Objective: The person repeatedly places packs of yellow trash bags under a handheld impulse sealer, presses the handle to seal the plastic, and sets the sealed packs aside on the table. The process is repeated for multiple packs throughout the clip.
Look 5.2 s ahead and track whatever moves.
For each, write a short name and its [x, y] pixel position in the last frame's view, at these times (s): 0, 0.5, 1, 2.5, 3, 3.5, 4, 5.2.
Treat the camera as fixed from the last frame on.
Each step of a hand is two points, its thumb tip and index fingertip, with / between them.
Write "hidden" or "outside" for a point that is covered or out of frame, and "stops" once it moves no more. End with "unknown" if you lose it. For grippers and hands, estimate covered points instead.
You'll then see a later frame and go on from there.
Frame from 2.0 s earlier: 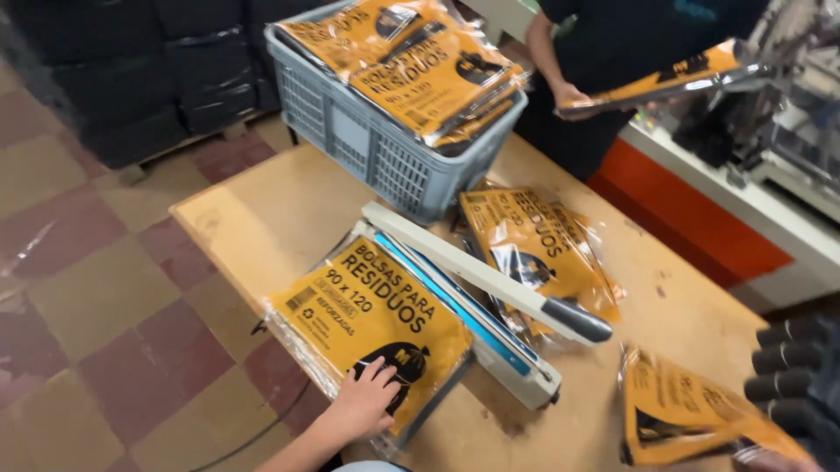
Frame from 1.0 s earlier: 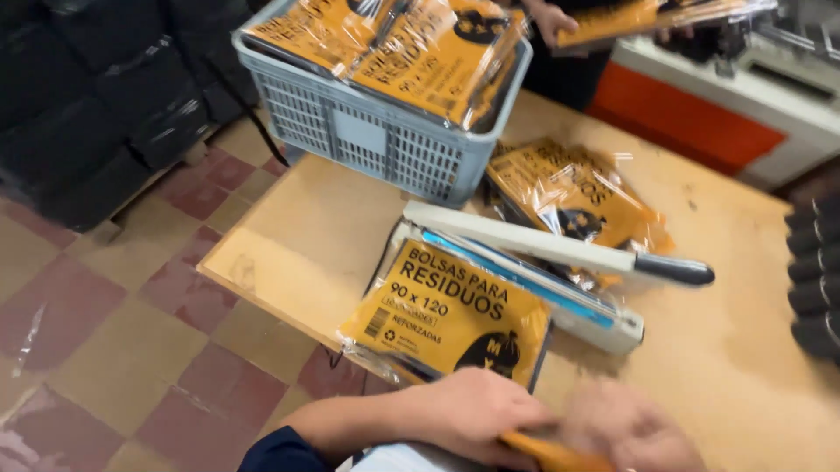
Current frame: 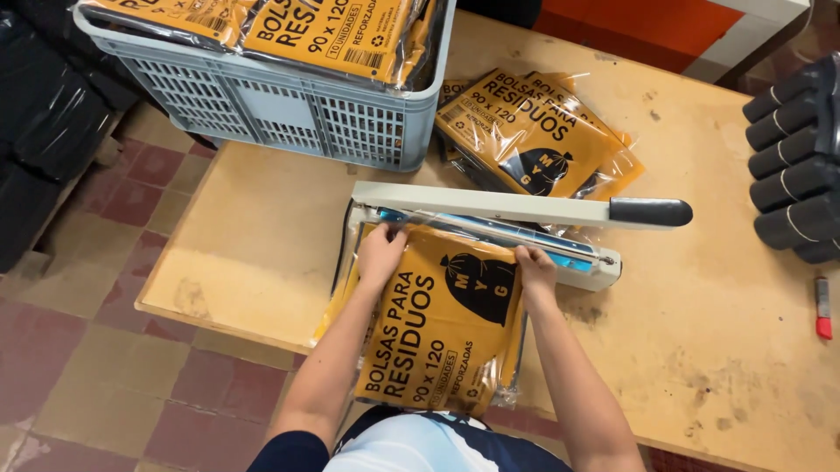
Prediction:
impulse sealer arm with black handle: [522, 206] [522, 206] [522, 206] [509, 208] [490, 228] [496, 226] [496, 228] [509, 196]
left hand: [408, 230]/[404, 233] [405, 225]/[404, 228] [397, 226]/[396, 228] [394, 218]/[386, 221] [401, 227]/[385, 226] [430, 253]/[411, 262] [431, 255]/[412, 264] [428, 266]/[418, 269]
right hand: [517, 246]/[516, 248] [531, 240]/[531, 241] [532, 242]/[537, 241] [501, 183]/[518, 191] [489, 206]/[504, 217] [487, 208]/[507, 222] [491, 208]/[511, 225] [516, 209]/[515, 201]

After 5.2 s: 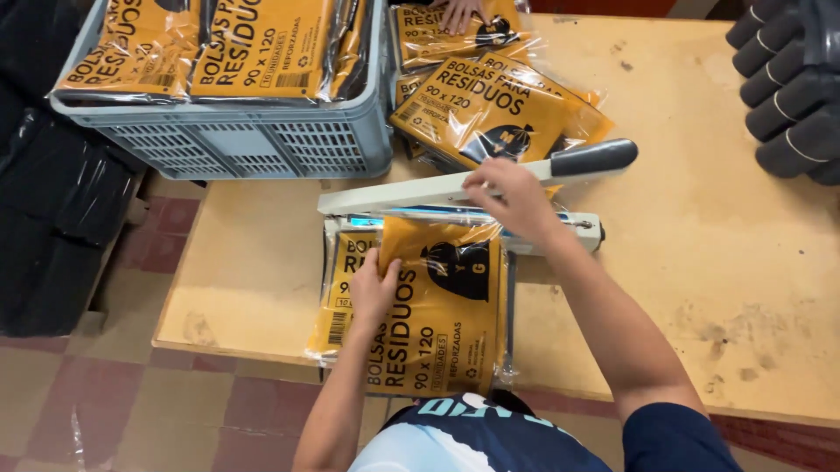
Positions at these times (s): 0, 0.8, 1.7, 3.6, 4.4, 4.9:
yellow trash bag pack: [436, 304] [612, 358] [692, 261] hidden hidden [723, 324]
yellow trash bag pack: [488, 121] [488, 121] [488, 121] hidden [421, 326] [438, 320]
left hand: [398, 263]/[391, 268] [629, 322]/[628, 312] [539, 276]/[535, 268] [484, 361]/[418, 307] [353, 317]/[342, 305] [387, 240]/[380, 242]
right hand: [464, 192]/[462, 185] [710, 360]/[745, 404] [720, 234]/[732, 222] unknown

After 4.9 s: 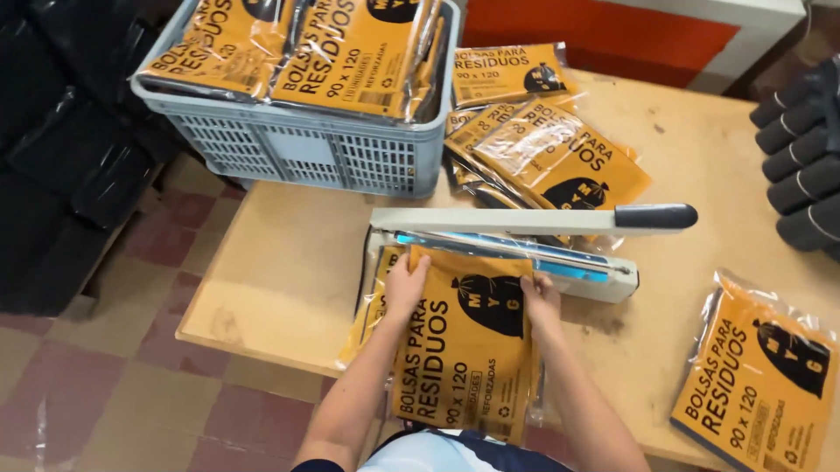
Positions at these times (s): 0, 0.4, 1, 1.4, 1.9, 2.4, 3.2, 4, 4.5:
impulse sealer arm with black handle: [532, 219] [532, 219] [532, 219] [532, 219] [511, 238] [508, 242] [496, 240] [537, 224] [541, 231]
yellow trash bag pack: [466, 344] [466, 344] [472, 339] [472, 336] [471, 336] [467, 318] [467, 298] [478, 342] [511, 394]
left hand: [429, 257]/[418, 259] [416, 254]/[415, 257] [421, 247]/[419, 247] [420, 246]/[416, 248] [415, 245]/[408, 253] [434, 276]/[414, 265] [443, 286]/[426, 296] [456, 309]/[454, 308] [475, 386]/[470, 374]
right hand: [519, 274]/[526, 275] [532, 262]/[533, 263] [545, 261]/[552, 260] [544, 250]/[544, 251] [503, 217]/[516, 228] [496, 227]/[514, 241] [496, 225]/[524, 247] [489, 233]/[488, 217] [566, 313]/[577, 333]

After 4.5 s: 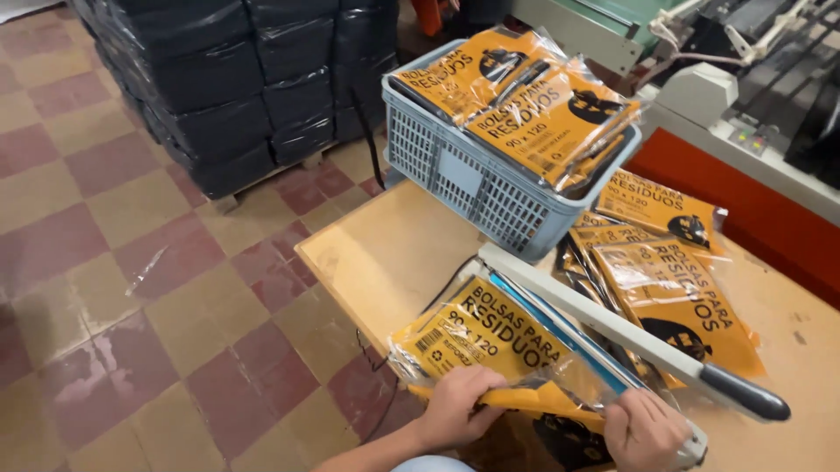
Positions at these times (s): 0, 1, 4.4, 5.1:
yellow trash bag pack: [538, 422] outside hidden outside
yellow trash bag pack: [669, 304] [669, 304] [578, 385] [488, 412]
left hand: [510, 399]/[508, 392] outside [518, 330]/[518, 329] [500, 308]/[496, 311]
right hand: [622, 397]/[621, 425] outside [643, 410]/[662, 391] [602, 386]/[601, 388]

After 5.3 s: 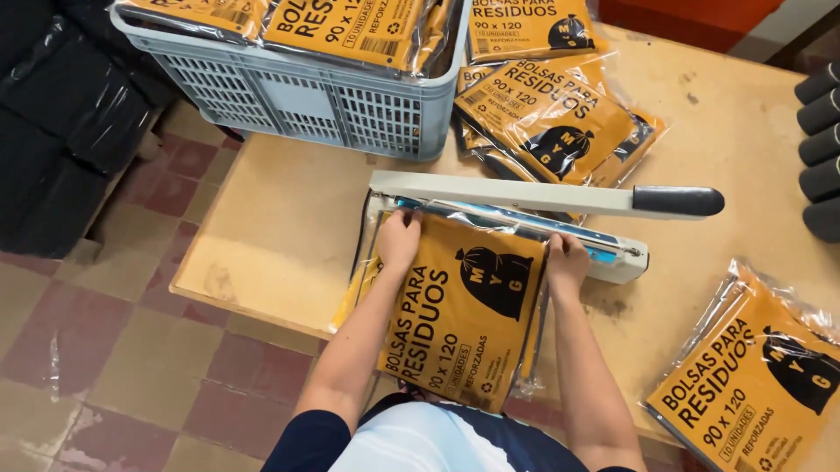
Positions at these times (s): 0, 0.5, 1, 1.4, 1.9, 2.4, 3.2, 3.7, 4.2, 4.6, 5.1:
impulse sealer arm with black handle: [545, 195] [545, 195] [545, 195] [545, 195] [529, 213] [519, 219] [505, 212] [538, 204] [550, 197] stops
yellow trash bag pack: [459, 308] [467, 306] [469, 305] [472, 303] [469, 305] [462, 295] [462, 287] [473, 304] [503, 354] [654, 391] [742, 386]
left hand: [419, 212]/[417, 215] [421, 206]/[419, 210] [425, 207]/[425, 208] [423, 209]/[416, 211] [421, 217]/[417, 219] [431, 223]/[412, 210] [453, 263]/[433, 267] [442, 256]/[432, 259] [487, 339]/[492, 340] [571, 381]/[576, 367] [703, 360]/[713, 353]
right hand: [551, 234]/[550, 232] [556, 229]/[553, 229] [551, 228]/[548, 229] [545, 227]/[548, 228] [506, 196]/[524, 209] [501, 199]/[521, 220] [503, 192]/[529, 222] [511, 189]/[521, 186] [536, 267]/[534, 260] [653, 367]/[699, 364] [685, 412]/[697, 381]

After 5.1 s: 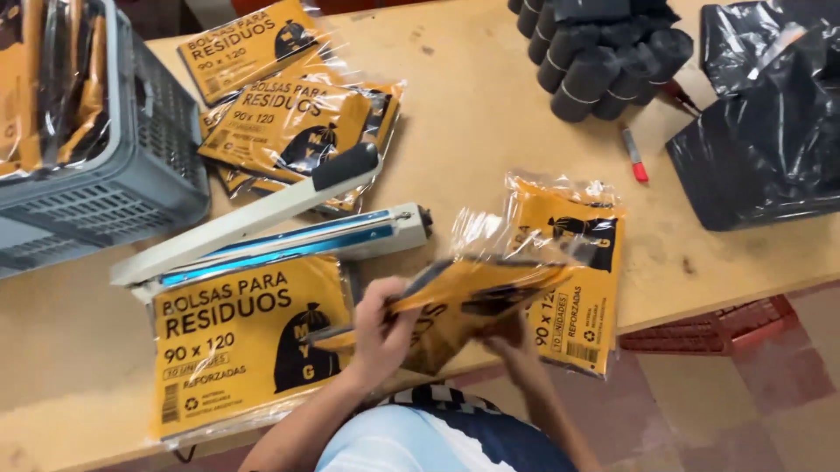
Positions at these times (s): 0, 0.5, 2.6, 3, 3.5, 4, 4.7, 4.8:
yellow trash bag pack: [459, 304] [559, 281] hidden hidden [524, 276] stops
yellow trash bag pack: [289, 128] [289, 128] [276, 412] [285, 325] [288, 348] [299, 334] stops
left hand: [414, 301]/[413, 292] [374, 282]/[372, 267] [251, 463]/[254, 389] [154, 380]/[151, 362] [203, 305]/[205, 304] [199, 275]/[205, 272] [190, 279]/[188, 276] [189, 279]/[189, 276]
right hand: [481, 337]/[484, 303] [605, 278]/[610, 275] unknown

